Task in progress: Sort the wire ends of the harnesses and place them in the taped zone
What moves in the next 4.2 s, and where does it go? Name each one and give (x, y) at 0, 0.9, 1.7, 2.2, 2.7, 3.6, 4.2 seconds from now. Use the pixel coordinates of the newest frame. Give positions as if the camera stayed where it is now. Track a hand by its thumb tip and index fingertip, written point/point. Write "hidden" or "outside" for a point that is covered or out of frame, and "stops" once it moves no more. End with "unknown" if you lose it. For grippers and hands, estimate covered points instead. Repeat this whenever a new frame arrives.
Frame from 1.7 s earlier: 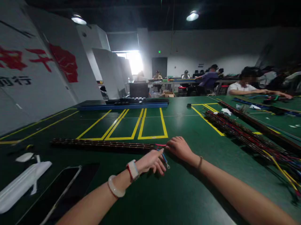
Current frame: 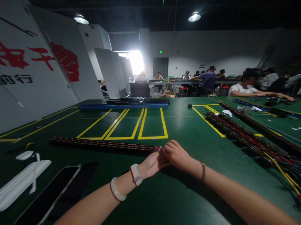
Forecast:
left hand: (163, 149)/(166, 152) (162, 150)/(166, 158) (162, 149)/(164, 159) (164, 148)/(167, 163) (169, 156)/(167, 169) (164, 148)/(169, 154) (163, 150)/(167, 154)
right hand: (165, 156)/(164, 155) (167, 147)/(171, 146) (167, 146)/(171, 147) (168, 146)/(172, 146) (165, 152)/(166, 146) (165, 155)/(165, 154) (165, 154)/(165, 153)

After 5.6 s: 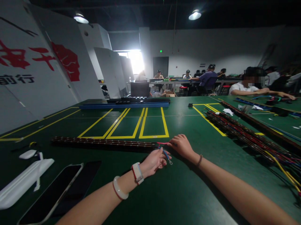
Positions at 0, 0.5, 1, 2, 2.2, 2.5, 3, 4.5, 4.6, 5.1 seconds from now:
right hand: (168, 145)/(170, 145) (168, 144)/(170, 144) (165, 152)/(166, 142) (165, 158)/(166, 156) (164, 157)/(168, 155) (167, 154)/(171, 155) (169, 145)/(173, 145) (165, 158)/(168, 147) (165, 156)/(168, 148) (165, 155)/(164, 155)

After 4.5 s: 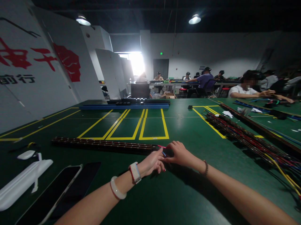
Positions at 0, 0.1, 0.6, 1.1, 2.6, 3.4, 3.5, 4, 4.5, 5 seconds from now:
right hand: (165, 160)/(168, 149) (165, 158)/(168, 150) (165, 157)/(164, 157) (165, 158)/(168, 155) (169, 149)/(170, 148) (163, 156)/(167, 149) (164, 157)/(167, 150) (165, 156)/(163, 153) (166, 157)/(167, 155) (172, 153)/(172, 154)

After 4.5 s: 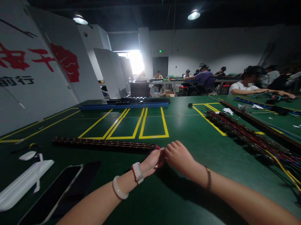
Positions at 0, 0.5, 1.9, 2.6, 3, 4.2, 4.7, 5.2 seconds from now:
right hand: (166, 155)/(167, 153) (172, 152)/(172, 152) (166, 150)/(169, 145) (168, 150)/(168, 145) (167, 151)/(167, 152) (170, 148)/(166, 146) (171, 147)/(166, 143) (170, 147)/(165, 143)

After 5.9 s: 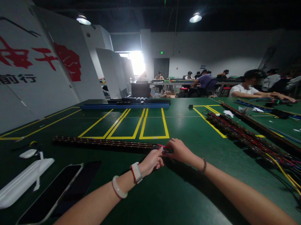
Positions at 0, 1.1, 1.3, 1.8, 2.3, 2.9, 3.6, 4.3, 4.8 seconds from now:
right hand: (165, 155)/(168, 149) (166, 156)/(171, 156) (168, 152)/(173, 154) (169, 145)/(172, 146) (169, 147)/(172, 149) (163, 158)/(165, 146) (167, 156)/(164, 154) (167, 151)/(172, 153) (168, 146)/(172, 147)

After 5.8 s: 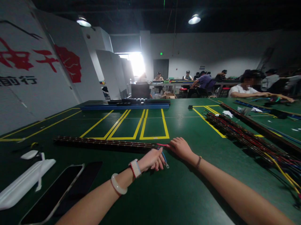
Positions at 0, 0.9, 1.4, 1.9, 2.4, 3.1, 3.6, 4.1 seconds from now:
long dark harness with red and blue wires: (109, 144) (108, 141) (137, 123) (138, 120) stops
long dark harness with yellow wires: hidden hidden hidden hidden (239, 133) (237, 129) (165, 135) (133, 144)
left hand: (164, 147)/(164, 164) (179, 187)/(170, 183) (179, 185)/(170, 181) (179, 185)/(170, 181) (177, 181)/(170, 180) (178, 182)/(170, 181) (179, 189)/(170, 185) (180, 195)/(171, 190)
right hand: (168, 146)/(172, 147) (152, 141)/(155, 138) (171, 120)/(173, 118) (172, 124)/(175, 117) (236, 138)/(245, 136) (236, 133)/(241, 133) (172, 137)/(172, 135) (136, 145)/(138, 140)

